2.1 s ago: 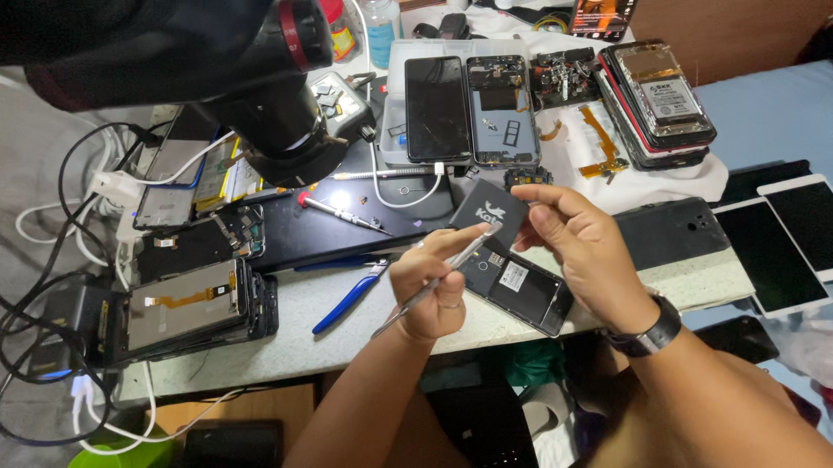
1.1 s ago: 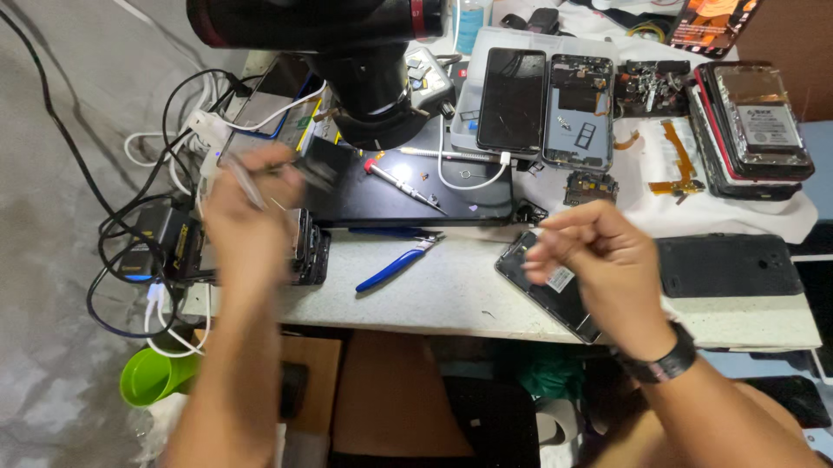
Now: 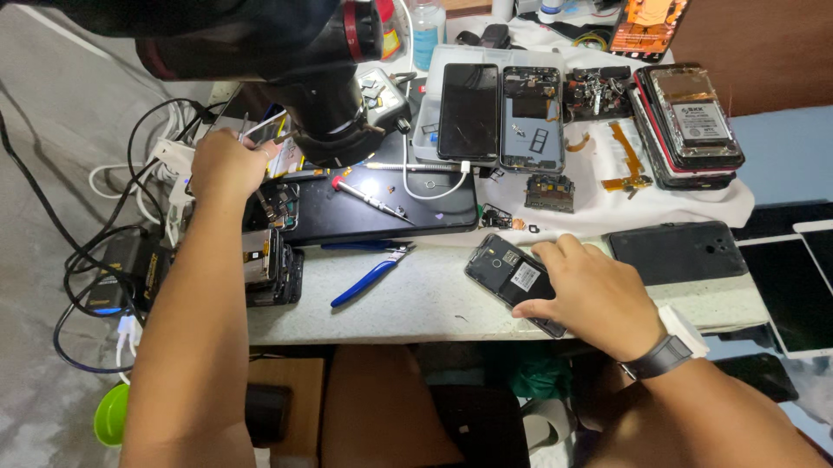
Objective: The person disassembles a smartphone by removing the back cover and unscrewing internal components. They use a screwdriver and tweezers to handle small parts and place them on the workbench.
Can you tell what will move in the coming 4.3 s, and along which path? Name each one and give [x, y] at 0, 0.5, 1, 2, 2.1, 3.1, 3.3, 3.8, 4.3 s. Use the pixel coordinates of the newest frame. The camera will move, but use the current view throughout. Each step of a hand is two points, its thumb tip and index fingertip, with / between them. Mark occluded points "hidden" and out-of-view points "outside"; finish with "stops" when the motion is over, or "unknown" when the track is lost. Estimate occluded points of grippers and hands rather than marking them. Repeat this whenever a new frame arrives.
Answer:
black smartphone with open back: [519, 282] [525, 284] [530, 261] [507, 304] [507, 304] [502, 296] [501, 298] [497, 296] [529, 313]
metal tweezers: [262, 125] hidden hidden [460, 261] [460, 261] [485, 261] [502, 265] [509, 285] [509, 285]
red-capped precision screwdriver: [370, 200] [370, 200] [370, 200] [370, 200] [370, 200] [370, 200] [370, 200] [370, 200] [390, 236]
left hand: [274, 148]/[246, 154] [177, 150]/[178, 157] [483, 263]/[468, 264] [466, 279]/[461, 279] [465, 276]/[459, 272] [456, 270]/[467, 262] [467, 271]/[478, 264] [377, 276]/[378, 265] [379, 236]/[383, 225]
right hand: [519, 316]/[532, 250] [517, 310]/[537, 257] [549, 250]/[545, 244] [577, 258]/[585, 240] [562, 286]/[568, 246] [550, 321]/[531, 259] [552, 320]/[531, 261] [549, 319]/[528, 260] [541, 270]/[544, 254]

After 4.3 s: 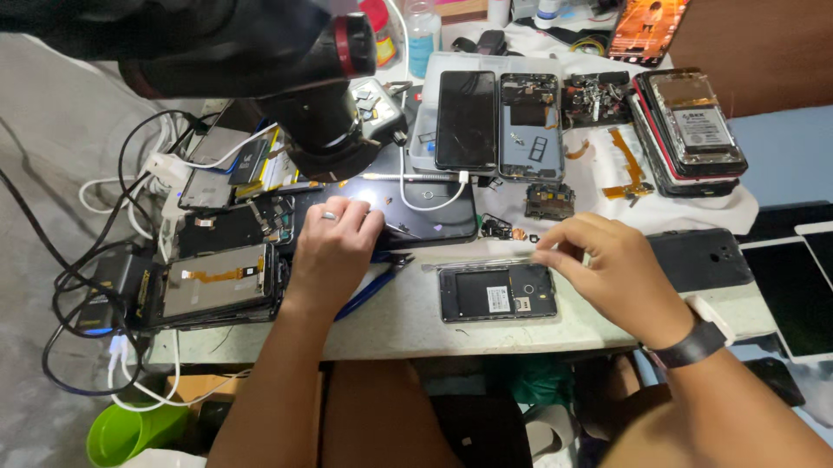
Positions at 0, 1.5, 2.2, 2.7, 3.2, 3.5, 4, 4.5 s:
red-capped precision screwdriver: [387, 227] [519, 224] [521, 222] [524, 228] [519, 222] [516, 219] [515, 217] [522, 220]
left hand: [375, 230]/[379, 219] [510, 211]/[503, 169] [510, 207]/[506, 165] [515, 211]/[515, 169] [509, 203]/[506, 164] [504, 199]/[499, 160] [499, 196]/[493, 157] [506, 199]/[501, 160]
right hand: [539, 262]/[542, 246] [550, 263]/[539, 253] [551, 265]/[543, 258] [552, 270]/[545, 265] [553, 262]/[541, 253] [557, 254]/[548, 245] [563, 252]/[553, 243] [563, 255]/[555, 247]

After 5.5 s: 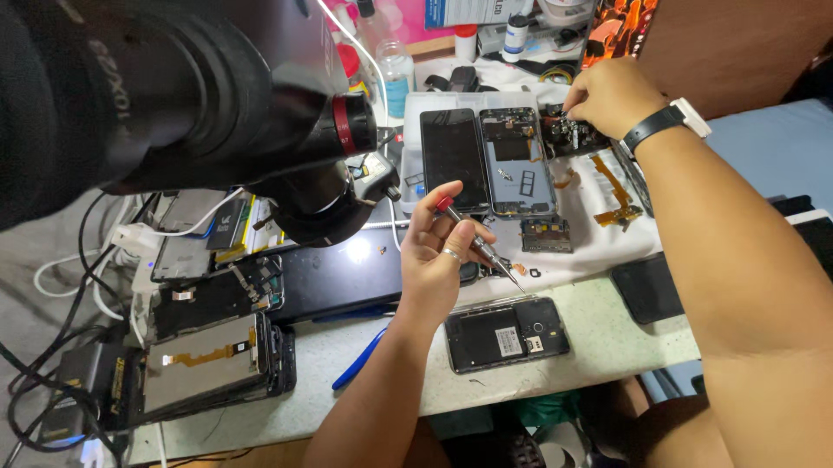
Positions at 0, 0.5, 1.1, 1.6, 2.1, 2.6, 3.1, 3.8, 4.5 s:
black smartphone with open back: [508, 334] [508, 334] [508, 334] [508, 334] [508, 334] [508, 334] [508, 334] [492, 317] [486, 317]
red-capped precision screwdriver: [480, 243] [483, 243] [489, 241] [491, 246] [486, 242] [488, 236] [486, 231] [431, 264] [443, 270]
left hand: [470, 223]/[458, 187] [471, 223]/[461, 185] [484, 231]/[466, 188] [492, 239]/[473, 201] [482, 234]/[458, 205] [487, 233]/[461, 201] [484, 226]/[461, 192] [434, 258]/[410, 234] [453, 272]/[439, 249]
right hand: [569, 112]/[568, 102] [562, 122]/[562, 114] [539, 270]/[529, 264] [524, 281]/[524, 276] [526, 272]/[524, 259] [524, 265]/[524, 254] [523, 263]/[521, 251] [518, 344]/[506, 285] [513, 340]/[501, 285]

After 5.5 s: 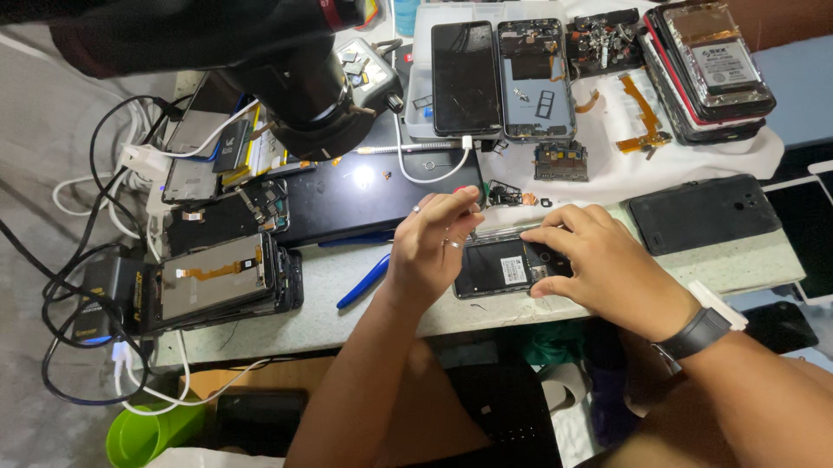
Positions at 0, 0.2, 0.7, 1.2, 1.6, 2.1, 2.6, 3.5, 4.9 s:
black smartphone with open back: [512, 263] [513, 262] [512, 266] [509, 269] [509, 268] [517, 267] [527, 274] stops
red-capped precision screwdriver: [465, 208] [463, 207] [460, 218] [460, 220] [461, 221] [459, 231] [484, 218] [489, 228] [477, 228]
left hand: [477, 217]/[470, 189] [474, 215]/[467, 188] [464, 214]/[450, 187] [472, 230]/[464, 213] [473, 231]/[465, 214] [474, 230]/[469, 203] [481, 225]/[480, 203] [489, 236]/[486, 209] [493, 234]/[483, 201]
right hand: [536, 295]/[528, 237] [535, 294]/[528, 236] [538, 298]/[528, 238] [536, 303]/[525, 244] [535, 304]/[522, 245] [536, 302]/[525, 243] [503, 270]/[503, 237] [481, 259]/[488, 245] [485, 258]/[493, 248]

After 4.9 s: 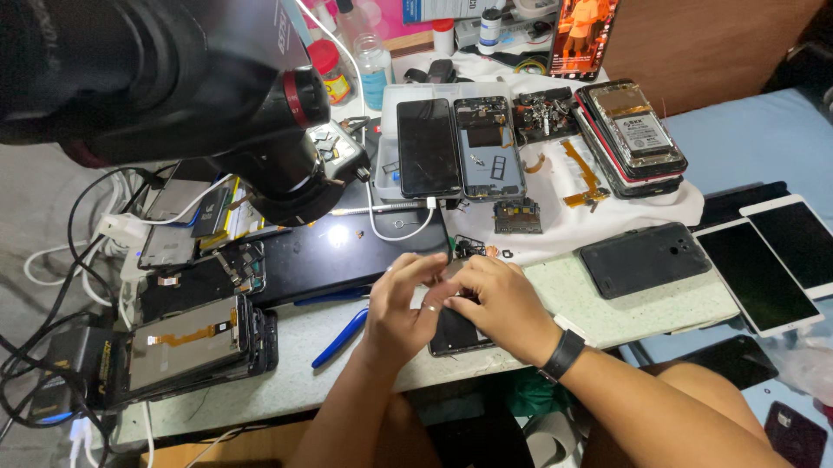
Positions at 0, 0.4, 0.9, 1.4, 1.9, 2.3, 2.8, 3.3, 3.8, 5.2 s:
black smartphone with open back: [469, 325] [469, 325] [469, 325] [469, 325] [469, 325] [469, 325] [475, 312] [474, 308] [476, 308] [477, 323]
red-capped precision screwdriver: [437, 276] [442, 271] [429, 269] [420, 260] [417, 260] [418, 258] [435, 260] [452, 262] [458, 264] [462, 263]
left hand: [453, 281]/[441, 252] [454, 283]/[442, 247] [445, 277]/[420, 244] [434, 271]/[396, 236] [432, 267]/[390, 232] [429, 264]/[387, 228] [446, 268]/[421, 233] [457, 274]/[444, 234] [458, 276]/[457, 242] [466, 277]/[465, 250]
right hand: [450, 302]/[456, 293] [450, 300]/[456, 291] [449, 291]/[455, 283] [458, 275]/[460, 274] [453, 282]/[454, 283] [457, 287]/[453, 281] [484, 284]/[481, 272] [477, 288]/[475, 277] [478, 288]/[475, 277] [472, 296]/[474, 289]

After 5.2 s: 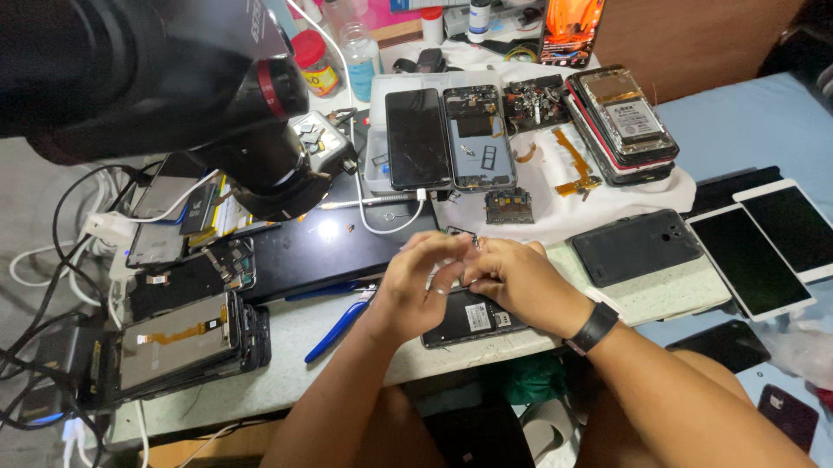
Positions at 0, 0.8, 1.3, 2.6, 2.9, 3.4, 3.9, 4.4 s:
red-capped precision screwdriver: [462, 255] [466, 257] [464, 261] [435, 252] [433, 242] [436, 243] [461, 250] [472, 252]
left hand: [466, 269]/[465, 242] [472, 270]/[465, 235] [471, 273]/[465, 240] [451, 254]/[418, 221] [447, 244]/[407, 209] [448, 242]/[409, 206] [465, 261]/[451, 227] [474, 265]/[465, 229]
right hand: [472, 289]/[474, 282] [475, 285]/[478, 281] [477, 289]/[477, 283] [474, 280]/[481, 276] [473, 271]/[473, 266] [473, 272]/[474, 267] [504, 284]/[502, 268] [497, 289]/[495, 272]

